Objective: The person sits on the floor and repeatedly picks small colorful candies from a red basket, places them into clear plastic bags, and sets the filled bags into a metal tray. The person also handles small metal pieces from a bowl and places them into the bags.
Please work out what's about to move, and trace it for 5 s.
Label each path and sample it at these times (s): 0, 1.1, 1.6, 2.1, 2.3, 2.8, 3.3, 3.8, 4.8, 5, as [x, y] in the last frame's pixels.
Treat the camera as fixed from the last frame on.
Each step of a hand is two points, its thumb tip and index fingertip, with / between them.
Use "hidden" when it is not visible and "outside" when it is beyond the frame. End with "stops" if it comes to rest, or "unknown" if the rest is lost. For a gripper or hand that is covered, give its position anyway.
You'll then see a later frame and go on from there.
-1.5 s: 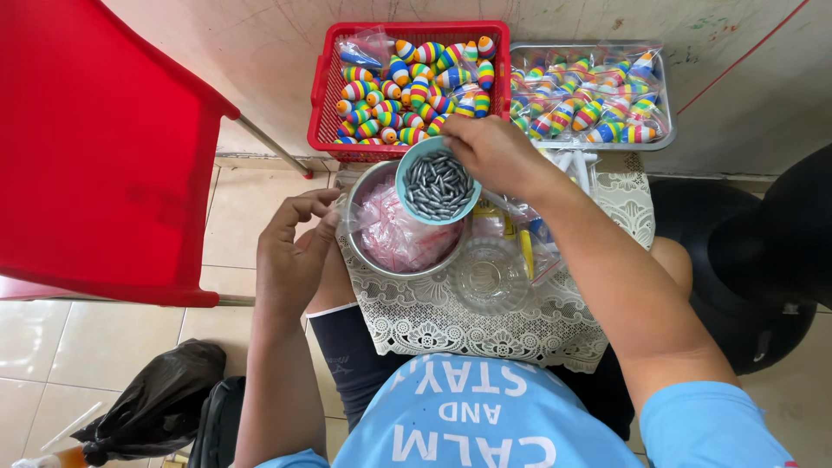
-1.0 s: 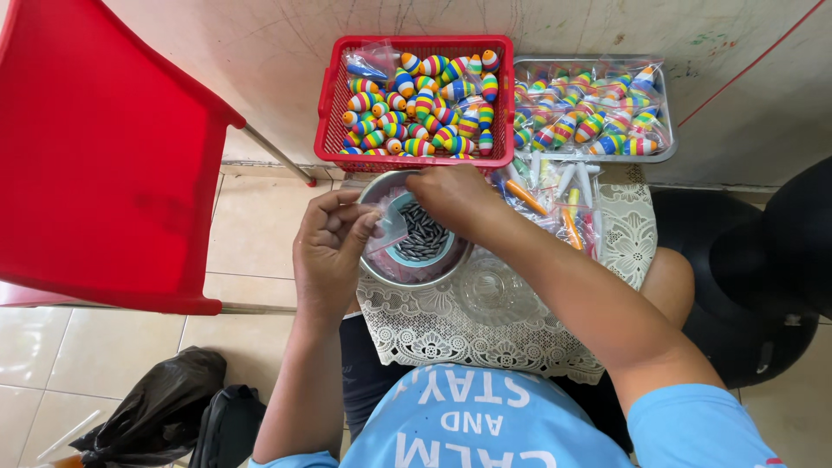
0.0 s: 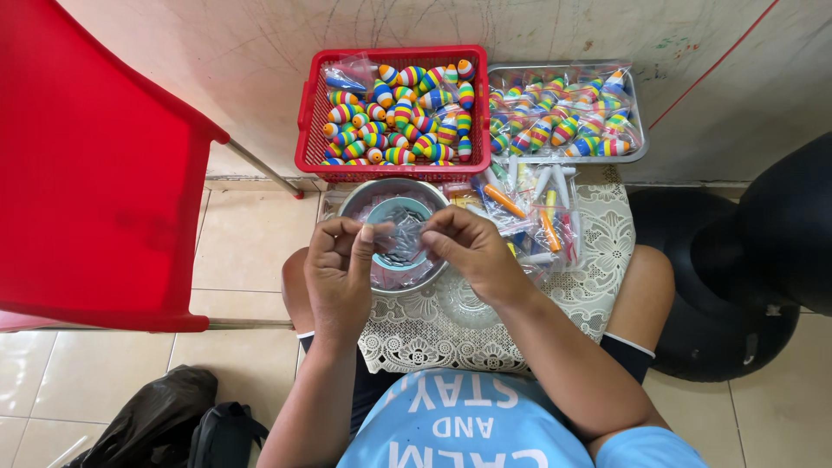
small clear zip bag: [400, 238] [421, 243] [431, 253] [448, 255] [454, 255] [443, 247] [448, 244] [449, 270] [420, 266] [377, 246]
left hand: [366, 229]/[361, 231] [396, 237]/[398, 236] [392, 239]/[416, 250] [468, 270]/[455, 230] [474, 265]/[458, 225] [409, 237]/[424, 243] [391, 237]/[402, 240] [454, 288]/[450, 246] [445, 279]/[424, 248] [389, 256]/[380, 227]
right hand: [425, 236]/[422, 231] [447, 237]/[442, 230] [457, 235]/[465, 257] [449, 278]/[485, 223] [457, 282]/[483, 235] [475, 252]/[477, 245] [493, 244]/[484, 249] [452, 275]/[450, 286] [494, 257]/[480, 262] [536, 217]/[515, 220]

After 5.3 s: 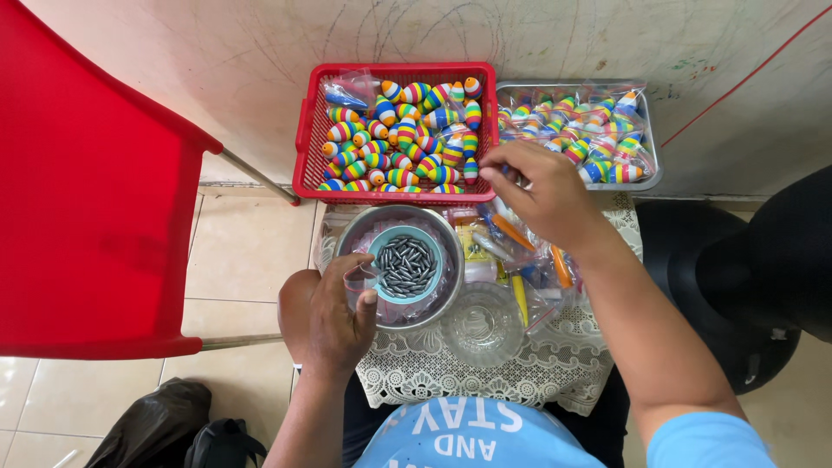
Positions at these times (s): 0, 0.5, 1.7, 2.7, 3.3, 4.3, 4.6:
small clear zip bag: [363, 279] [363, 276] [419, 282] [438, 289] [449, 296] [464, 284] [459, 275]
rainbow striped egg-shaped piece: [445, 174] hidden [500, 241] [510, 261] [470, 286] [460, 284] [453, 272]
left hand: [367, 294]/[370, 256] [376, 295]/[366, 253] [452, 297]/[416, 251] [471, 303]/[439, 257] [481, 298]/[461, 262] [483, 287]/[477, 254] [476, 291]/[458, 256]
right hand: [486, 170]/[480, 165] [451, 174]/[444, 169] [501, 270]/[512, 220] [503, 285]/[501, 237] [456, 313]/[484, 279] [472, 288]/[474, 287] [493, 282]/[484, 291]

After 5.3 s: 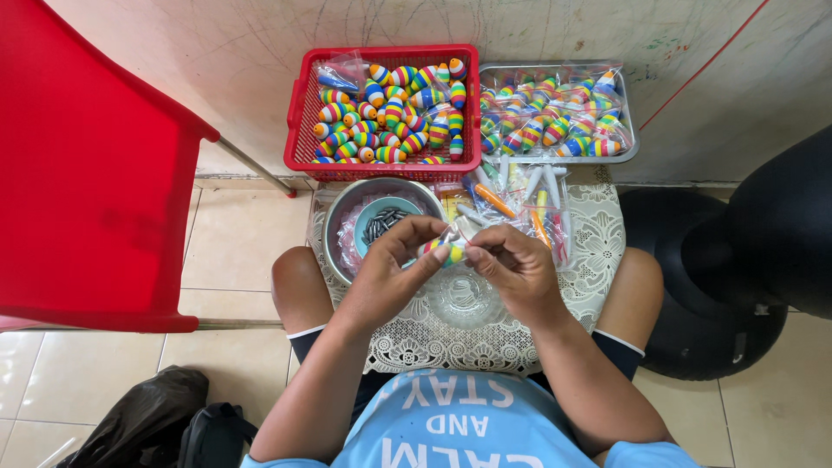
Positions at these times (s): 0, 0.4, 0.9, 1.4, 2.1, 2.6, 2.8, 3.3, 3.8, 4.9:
small clear zip bag: [449, 243] [455, 249] [445, 243] [440, 248] [461, 252] [450, 263] [448, 264] [458, 266] [460, 289] [585, 114]
rainbow striped egg-shaped piece: [443, 250] [448, 257] [432, 257] [428, 258] [450, 260] [439, 269] [439, 268] [453, 269] [456, 295] [581, 117]
left hand: [446, 251]/[444, 226] [456, 237]/[453, 240] [460, 241]/[455, 236] [458, 246]/[456, 244] [483, 254]/[478, 252] [468, 261]/[463, 260] [467, 262]/[460, 261] [449, 262]/[439, 266] [465, 293]/[455, 290] [424, 270]/[420, 251]
right hand: [475, 252]/[469, 256] [474, 260]/[470, 261] [467, 249]/[467, 245] [465, 251]/[464, 250] [478, 263]/[479, 259] [471, 265]/[469, 265] [469, 267]/[468, 268] [475, 273]/[479, 276] [460, 296]/[462, 295] [605, 110]/[602, 110]

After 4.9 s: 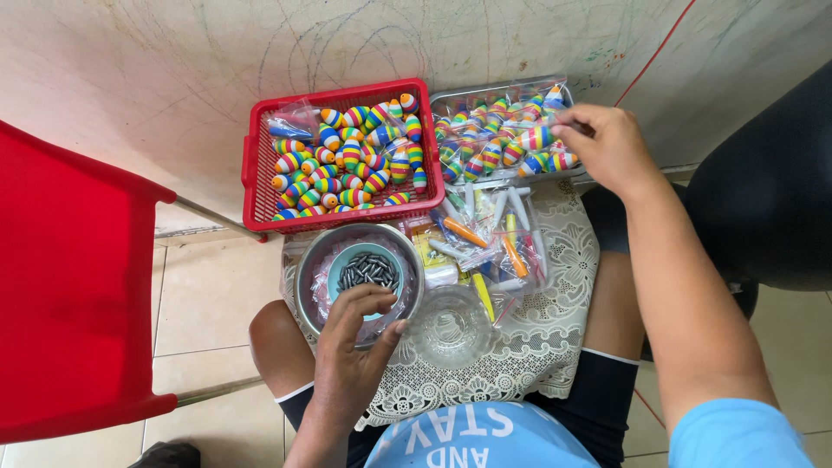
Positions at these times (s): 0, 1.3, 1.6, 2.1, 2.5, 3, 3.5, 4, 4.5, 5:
light blue bowl of metal pieces: [367, 277] [367, 277] [367, 277] [367, 277] [367, 277] [367, 277] [369, 282] [374, 230] [394, 226] [392, 219]
small clear zip bag: [537, 134] [514, 153] [526, 140] [519, 142] [506, 151] stops
rainbow striped egg-shaped piece: [534, 138] hidden [520, 145] [514, 145] [503, 154] stops
left hand: [401, 323]/[394, 302] [355, 317]/[349, 300] [324, 315]/[315, 299] [329, 321]/[322, 305] [313, 310]/[310, 300] [321, 301]/[314, 297] [328, 307]/[324, 303] [352, 295]/[341, 293] [367, 289]/[353, 282] [340, 289]/[347, 283]
right hand: [555, 128]/[552, 128] [510, 157]/[520, 172] [529, 134]/[552, 151] [520, 145]/[539, 160] [518, 151]/[528, 163] [400, 283]/[399, 270] [365, 242]/[356, 247] [392, 187]/[379, 202] [419, 187]/[416, 206] [420, 182]/[417, 202]

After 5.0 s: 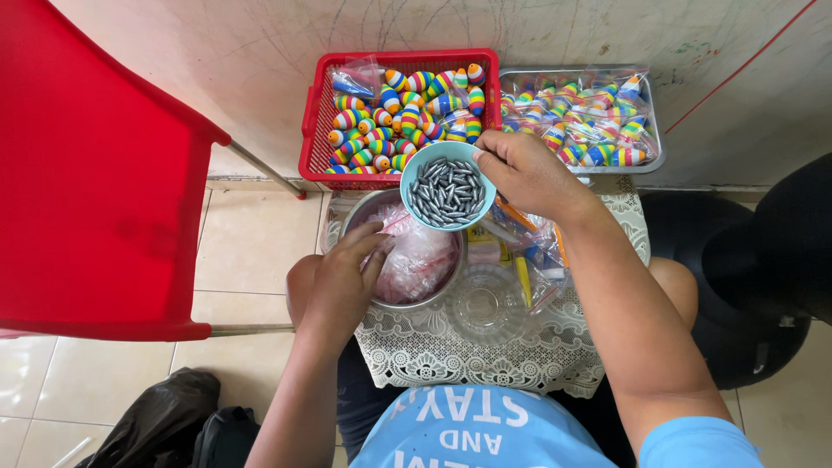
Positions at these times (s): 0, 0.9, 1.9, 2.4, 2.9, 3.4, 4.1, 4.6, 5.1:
light blue bowl of metal pieces: [447, 186] [420, 244] [423, 237] stops
small clear zip bag: [395, 226] [327, 247] [422, 230] [447, 255] [459, 274] [475, 275] [473, 272] [474, 273] [493, 269]
left hand: [385, 248]/[391, 243] [348, 248]/[328, 227] [418, 247]/[405, 219] [430, 253]/[429, 251] [450, 284]/[453, 255] [486, 281]/[477, 253] [448, 263]/[457, 265] [445, 261]/[460, 266] [437, 263]/[454, 256]
right hand: [482, 153]/[475, 172] [423, 202]/[420, 209] [443, 233]/[444, 221] [472, 246]/[466, 246] [472, 264]/[499, 287] [486, 322]/[528, 274] [499, 279]/[491, 274] [492, 286]/[484, 276] [521, 276]/[516, 280]

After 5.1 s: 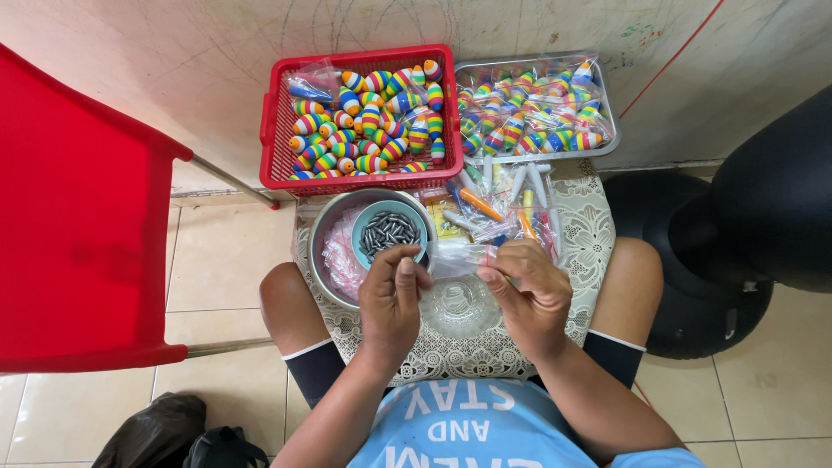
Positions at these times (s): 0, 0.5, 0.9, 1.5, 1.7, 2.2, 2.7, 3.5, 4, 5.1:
small clear zip bag: [458, 261] [448, 283] [444, 293] [440, 288] [426, 293] [427, 290] [315, 264] [359, 266] [360, 262] [431, 238]
rainbow striped egg-shaped piece: [437, 151] [437, 151] [437, 151] [437, 151] [437, 151] [437, 151] [437, 151] [437, 151] hidden [450, 226]
left hand: [403, 260]/[420, 252] [460, 295]/[455, 263] [464, 310]/[460, 271] [456, 303]/[444, 279] [444, 301]/[428, 276] [445, 291]/[430, 273] [331, 259]/[314, 243] [385, 266]/[362, 239] [380, 270]/[360, 240] [455, 249]/[429, 212]
right hand: [484, 265]/[479, 270] [441, 294]/[441, 299] [438, 313]/[439, 310] [445, 301]/[440, 298] [434, 306]/[429, 303] [453, 297]/[438, 287] [540, 251]/[525, 243] [442, 140]/[441, 128] [434, 162]/[435, 155] [457, 240]/[466, 216]

